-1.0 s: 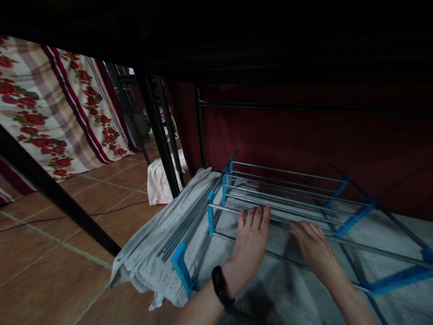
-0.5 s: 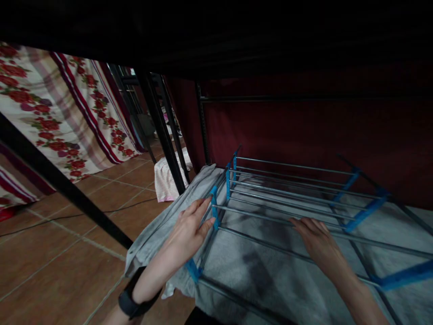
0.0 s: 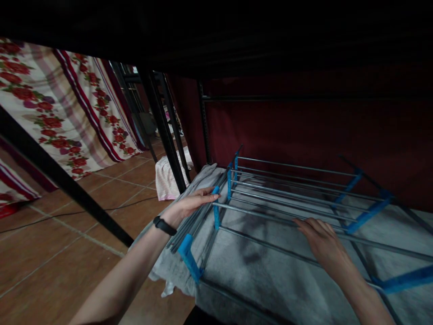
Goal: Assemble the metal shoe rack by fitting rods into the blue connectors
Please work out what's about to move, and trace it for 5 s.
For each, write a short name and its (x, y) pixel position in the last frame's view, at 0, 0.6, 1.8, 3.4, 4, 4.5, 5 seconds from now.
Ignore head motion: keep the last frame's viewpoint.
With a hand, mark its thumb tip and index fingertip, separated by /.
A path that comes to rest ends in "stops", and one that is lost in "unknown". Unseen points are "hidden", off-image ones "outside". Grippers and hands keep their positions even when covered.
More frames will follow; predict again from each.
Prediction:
long silver metal rod: (311, 227) (309, 223) (297, 217) (314, 222) stops
left hand: (219, 196)/(221, 192) (219, 198)/(222, 192) (224, 198)/(223, 191) (224, 190)/(225, 193) stops
right hand: (302, 232)/(292, 221) (306, 229)/(294, 219) (245, 212)/(238, 206) (241, 206)/(231, 199) stops

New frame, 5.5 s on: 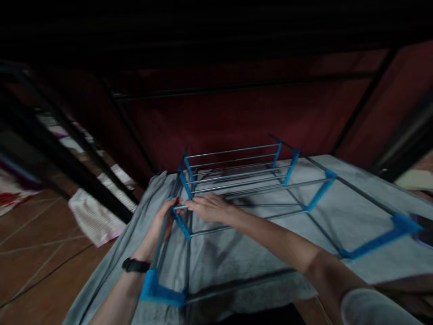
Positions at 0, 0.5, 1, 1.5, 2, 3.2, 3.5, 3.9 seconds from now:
long silver metal rod: (254, 192) (251, 193) (258, 192) (260, 192) (260, 192) (254, 197) (241, 201) (243, 202)
right hand: (190, 210)/(186, 208) (212, 204)/(213, 203) (212, 205)/(214, 205) (213, 206)/(215, 206) (213, 205)/(216, 206) (213, 208)/(212, 207) (215, 206)/(214, 203) (208, 212)/(209, 207)

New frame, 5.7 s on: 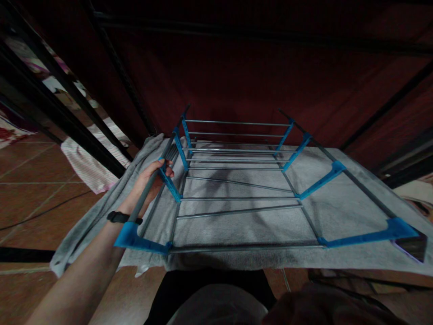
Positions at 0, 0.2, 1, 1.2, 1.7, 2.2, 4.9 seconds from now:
long silver metal rod: (240, 210) (240, 210) (240, 210) (239, 211) (238, 215) (244, 202) (246, 165)

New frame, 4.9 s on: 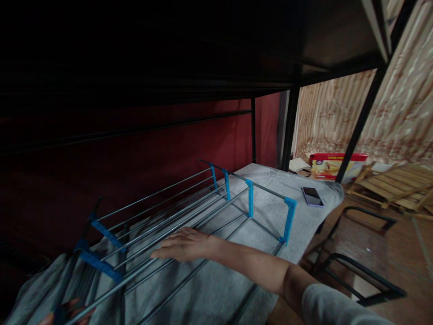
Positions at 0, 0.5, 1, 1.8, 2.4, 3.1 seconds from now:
long silver metal rod: (191, 227) (199, 224) (201, 226) (189, 232) (182, 235) (181, 238)
metal shoe rack frame with blue connectors: hidden (198, 228) (198, 228) (192, 235) (186, 239) (185, 241)
right hand: (167, 257)/(154, 258) (186, 239)/(187, 236) (206, 226)/(210, 224) (254, 192)/(252, 190) (257, 195)/(248, 186) (256, 195)/(248, 187)

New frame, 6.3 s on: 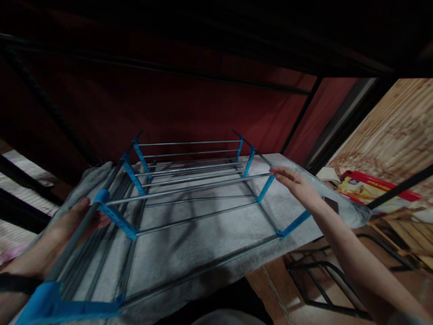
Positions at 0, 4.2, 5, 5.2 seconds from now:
right hand: (272, 177)/(268, 172) (267, 213)/(261, 204) (261, 207)/(260, 203) (261, 207)/(260, 203)

